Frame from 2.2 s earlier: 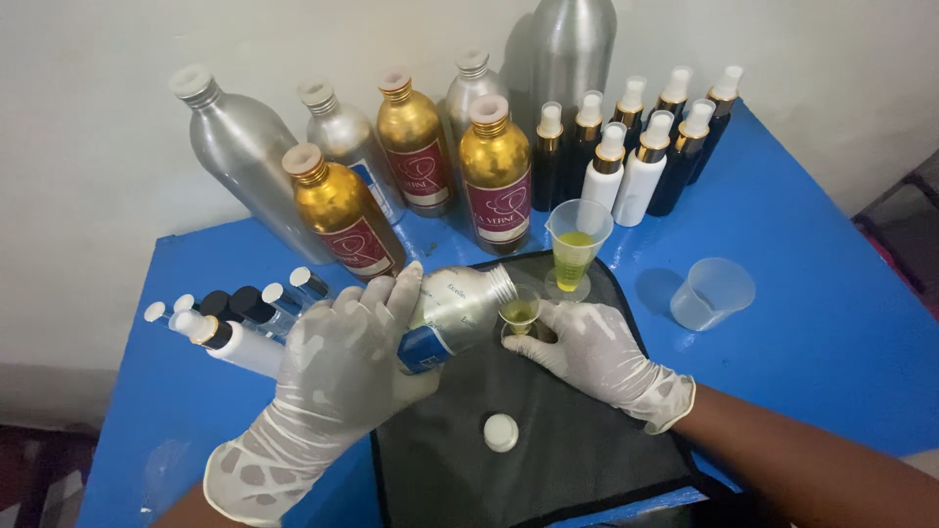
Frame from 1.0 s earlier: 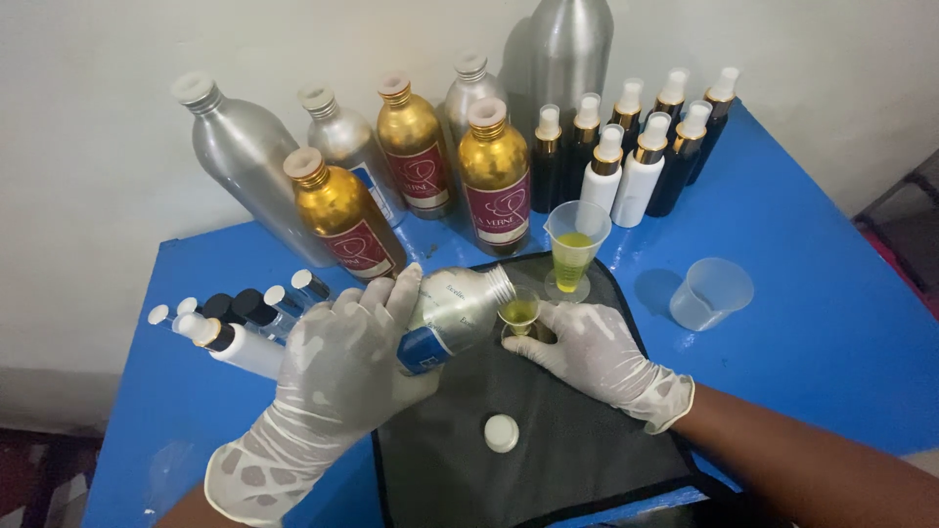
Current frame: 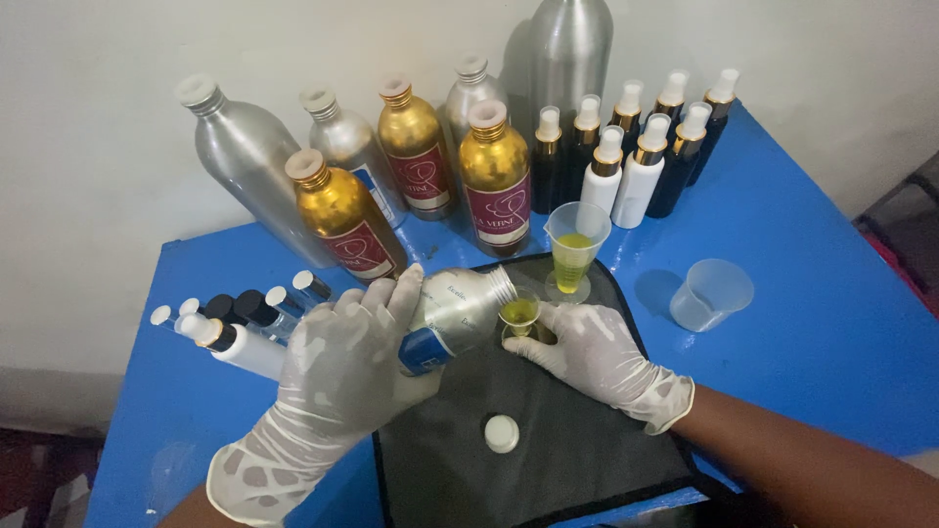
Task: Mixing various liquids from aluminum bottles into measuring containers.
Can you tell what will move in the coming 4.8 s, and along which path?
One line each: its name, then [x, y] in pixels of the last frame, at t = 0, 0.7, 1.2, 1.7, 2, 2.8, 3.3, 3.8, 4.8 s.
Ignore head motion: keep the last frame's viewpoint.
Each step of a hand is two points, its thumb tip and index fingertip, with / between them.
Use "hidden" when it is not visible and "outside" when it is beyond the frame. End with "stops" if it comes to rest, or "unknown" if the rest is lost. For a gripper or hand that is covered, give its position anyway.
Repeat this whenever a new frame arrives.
silver aluminum bottle with blue label: [442, 318] [444, 318] [444, 318] [444, 319] [442, 322] [411, 312] stops
left hand: [435, 367]/[415, 262] [434, 367]/[417, 259] [436, 367]/[418, 260] [438, 366]/[419, 261] [448, 372]/[411, 270] [464, 350]/[389, 278] [462, 346]/[395, 276] [461, 348]/[393, 277] [459, 352]/[388, 280]
right hand: [509, 347]/[518, 322] [509, 349]/[523, 327] [508, 348]/[523, 324] [509, 349]/[523, 324] [508, 347]/[520, 320] [505, 351]/[521, 324] [504, 349]/[520, 323] [510, 352]/[536, 332] [443, 385]/[411, 351]

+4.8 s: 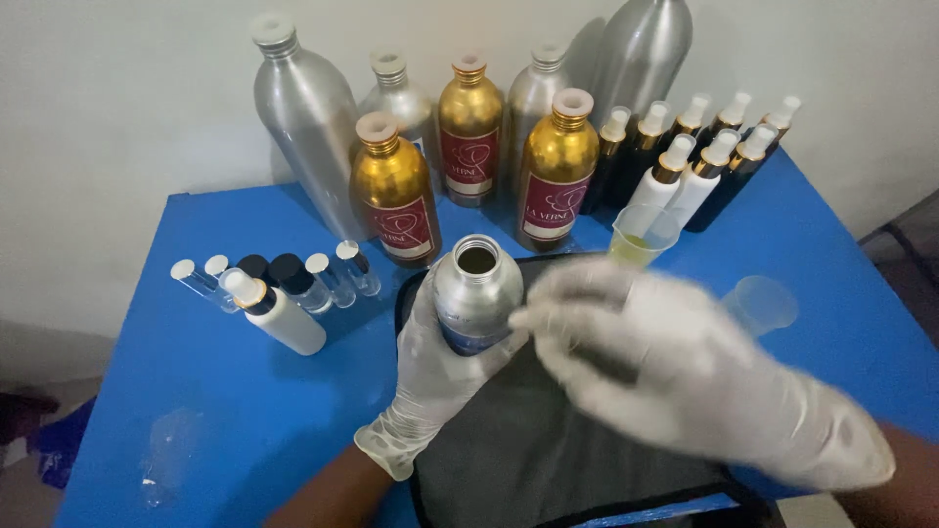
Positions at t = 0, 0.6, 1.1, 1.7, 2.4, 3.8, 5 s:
silver aluminum bottle with blue label: [477, 298] [475, 300] [473, 304] [473, 303] [472, 306] [487, 200] [476, 188]
white bottle cap: hidden [473, 247] [467, 257] [468, 252] [466, 247] hidden [476, 113]
left hand: [524, 338]/[455, 258] [524, 341]/[452, 254] [522, 340]/[450, 257] [521, 338]/[450, 253] [521, 340]/[460, 262] [504, 323]/[438, 251] [505, 330]/[480, 281]
right hand: [550, 366]/[524, 328] [483, 279]/[486, 256] [495, 288]/[444, 246] [458, 289]/[445, 238] [436, 285]/[502, 234] [459, 141]/[508, 117] [499, 164]/[534, 119]

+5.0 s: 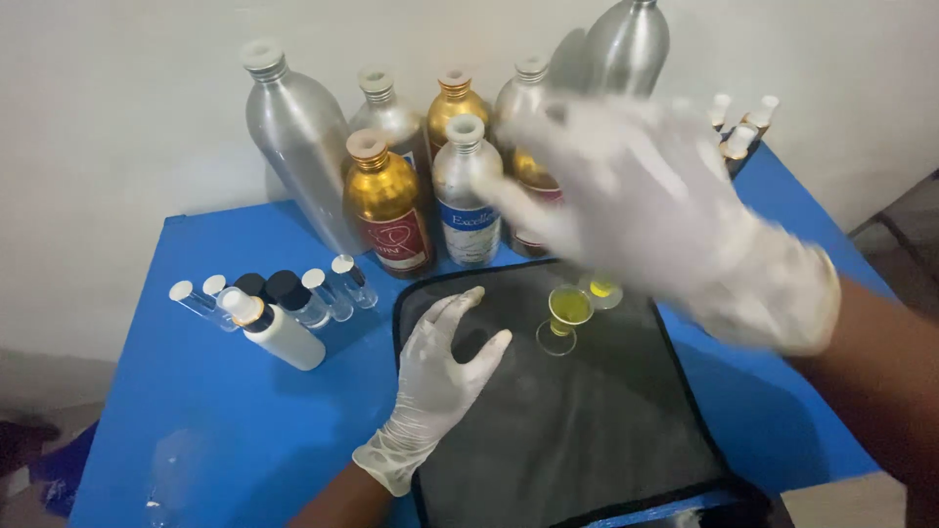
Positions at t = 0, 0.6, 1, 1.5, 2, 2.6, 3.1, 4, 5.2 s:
small clear measuring cup: [566, 315] [566, 315] [585, 311] [575, 305] [455, 296] [451, 302] stops
tall conical measuring cylinder: [603, 285] [603, 285] [603, 285] [603, 285] [603, 285] [603, 285] [603, 285] [603, 285] [632, 243]
translucent plastic beaker: [733, 317] [733, 317] [733, 317] [733, 317] [733, 317] [707, 329] [549, 318] stops
left hand: [503, 339]/[477, 292] [539, 358]/[514, 305] [599, 342]/[573, 307] [591, 328]/[569, 309] [476, 312]/[449, 302] [475, 320]/[451, 312] [473, 324]/[451, 310] [474, 321]/[450, 308] [481, 325]/[460, 311]
right hand: [487, 181]/[518, 137] [574, 421]/[582, 396] [584, 418]/[594, 397] [588, 422]/[593, 400] [715, 331]/[756, 282] [715, 346]/[730, 296] [538, 349]/[537, 306] [645, 308]/[668, 266] [614, 278]/[625, 238]

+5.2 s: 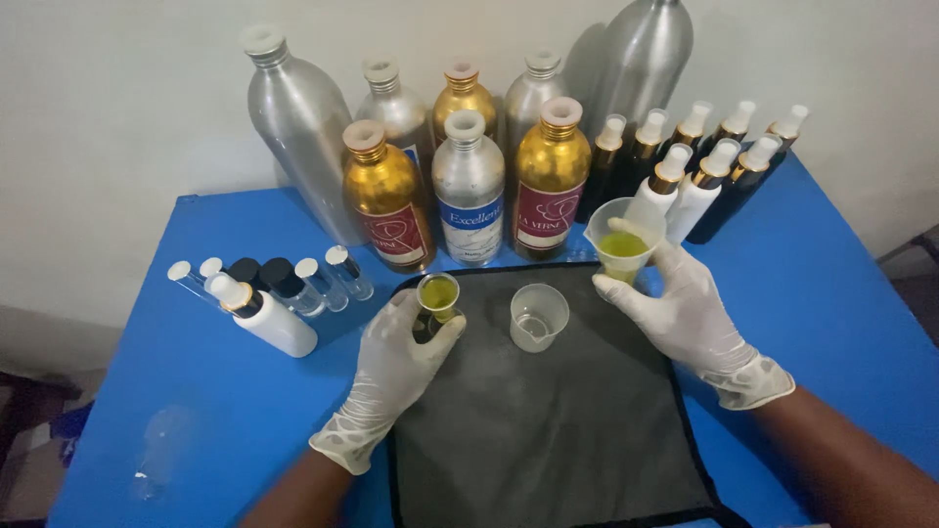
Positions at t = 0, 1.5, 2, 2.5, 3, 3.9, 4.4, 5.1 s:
small clear measuring cup: [439, 299] [438, 297] [435, 294] [438, 292] [438, 293] [444, 288] [455, 284] [467, 282]
tall conical measuring cylinder: [624, 249] [628, 250] [627, 252] [624, 253] [620, 256] [615, 259] stops
left hand: [463, 322]/[444, 306] [459, 320]/[437, 304] [457, 318]/[436, 302] [459, 317]/[437, 297] [458, 318]/[444, 299] [460, 316]/[437, 274] [472, 316]/[451, 282] [476, 311]/[454, 279]
right hand: [601, 284]/[617, 243] [629, 287]/[657, 232] [634, 284]/[664, 227] [636, 291]/[662, 231] [635, 288]/[657, 230] [638, 288]/[654, 232] stops

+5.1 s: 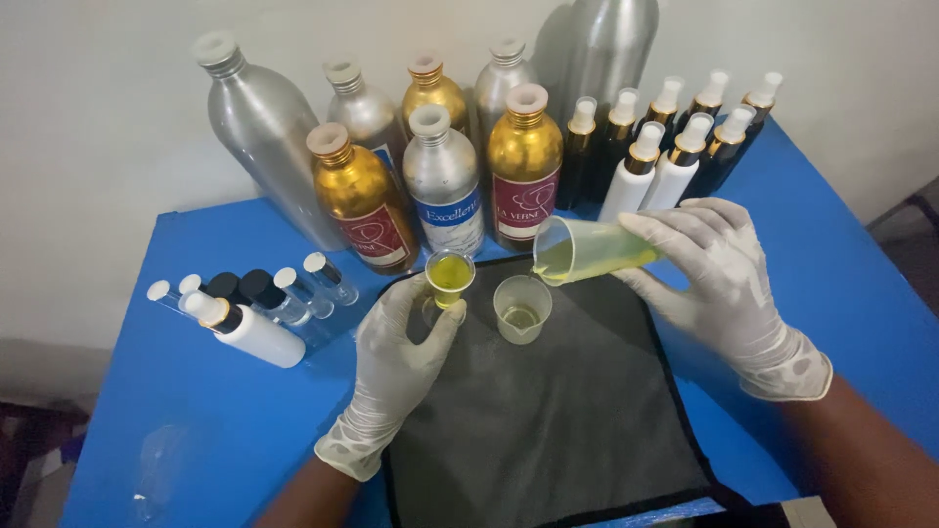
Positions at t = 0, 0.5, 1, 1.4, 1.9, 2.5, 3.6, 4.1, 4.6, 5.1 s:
small clear measuring cup: [449, 280] [464, 279] [473, 278] [478, 280] [482, 281] [484, 283] stops
left hand: [460, 309]/[435, 278] [466, 306]/[441, 275] [469, 304]/[445, 274] [469, 306]/[453, 272] [470, 307]/[458, 267] stops

